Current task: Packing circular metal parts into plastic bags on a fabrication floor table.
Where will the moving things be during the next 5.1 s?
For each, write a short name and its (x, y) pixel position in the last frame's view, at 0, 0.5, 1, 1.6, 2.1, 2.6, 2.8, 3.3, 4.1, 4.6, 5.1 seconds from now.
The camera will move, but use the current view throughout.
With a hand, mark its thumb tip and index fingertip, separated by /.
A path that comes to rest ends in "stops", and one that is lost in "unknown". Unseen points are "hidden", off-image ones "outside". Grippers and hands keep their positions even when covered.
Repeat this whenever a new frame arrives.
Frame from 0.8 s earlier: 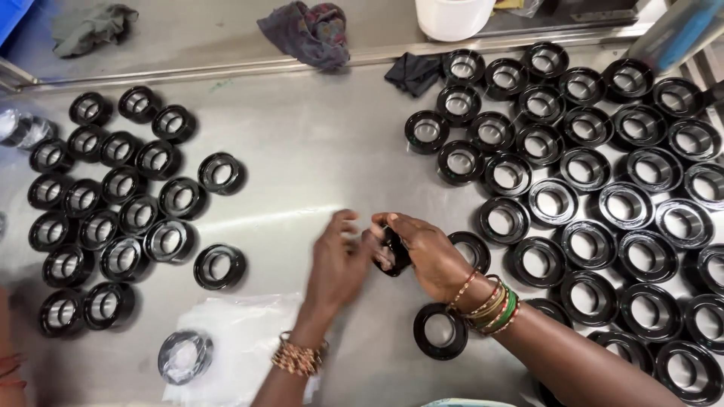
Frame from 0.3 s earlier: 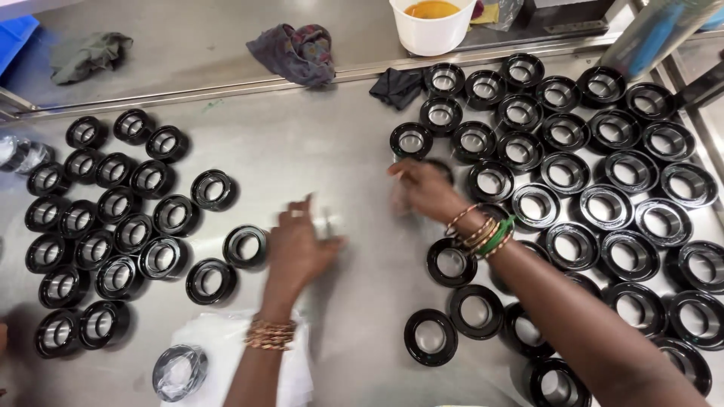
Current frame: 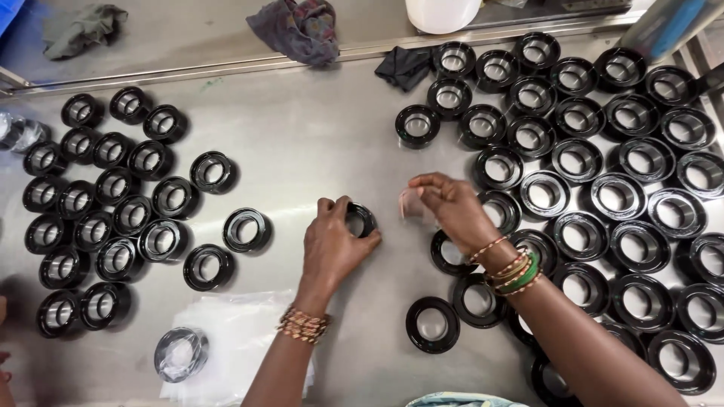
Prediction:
black metal ring: (358, 222) (375, 232) (221, 122) stops
black metal ring: (417, 125) (417, 125) (397, 145) (365, 234) (312, 202) (223, 157) stops
black metal ring: (452, 251) (452, 251) (452, 251) (452, 251) (436, 252) (370, 246) (388, 258) (352, 239) (241, 189) stops
black metal ring: (497, 211) (497, 211) (497, 211) (497, 211) (497, 211) (497, 211) (497, 211) (497, 211) (364, 224) (382, 248) (325, 239)
small pink cloth: (414, 205) (387, 185) (364, 168) (401, 207) (439, 246) (413, 238) (421, 236) (442, 230) (435, 202) (456, 192) (474, 184)
left hand: (381, 242)/(346, 203) (389, 229)/(369, 219) (336, 199)/(306, 150) (376, 248)/(362, 224) (333, 221)/(314, 174) (387, 275)/(368, 223) (399, 278)/(385, 239) (372, 260)/(353, 210) (369, 261)/(353, 200) (377, 272)/(367, 231) (333, 268)/(315, 217)
right hand: (412, 194)/(403, 192) (390, 210)/(372, 216) (370, 150)/(360, 144) (380, 205)/(359, 211) (442, 229)/(425, 225) (416, 230)/(406, 224) (399, 228)/(379, 226) (457, 222)/(440, 210) (438, 197)/(422, 191) (377, 226)/(359, 227) (481, 177)/(466, 166)

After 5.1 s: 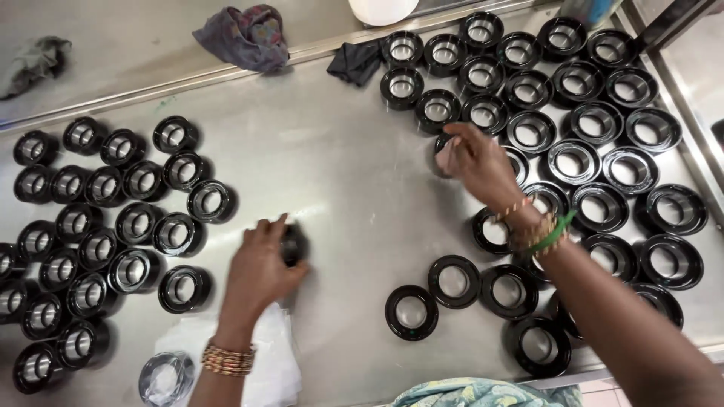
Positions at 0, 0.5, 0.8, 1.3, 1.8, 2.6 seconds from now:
black metal ring: (290, 244) (198, 256) stops
black metal ring: (452, 151) (343, 228) (353, 244) (286, 217) (226, 210) (226, 210)
black metal ring: (438, 110) (438, 110) (438, 110) (432, 107) (332, 221) (286, 176)
black metal ring: (402, 87) (402, 87) (402, 87) (402, 87) (402, 87) (380, 76)
small pink cloth: (448, 157) (403, 195) (358, 244) (436, 124) (398, 186) (374, 107)
left hand: (313, 264)/(289, 214) (369, 247)/(338, 204) (376, 252)/(359, 212) (309, 238)/(296, 199) (364, 237)/(330, 197) (306, 197)/(287, 146)
right hand: (454, 149)/(438, 139) (404, 183)/(389, 176) (369, 205)/(349, 212) (439, 115)/(423, 97) (396, 175)/(382, 166) (380, 95)/(363, 84)

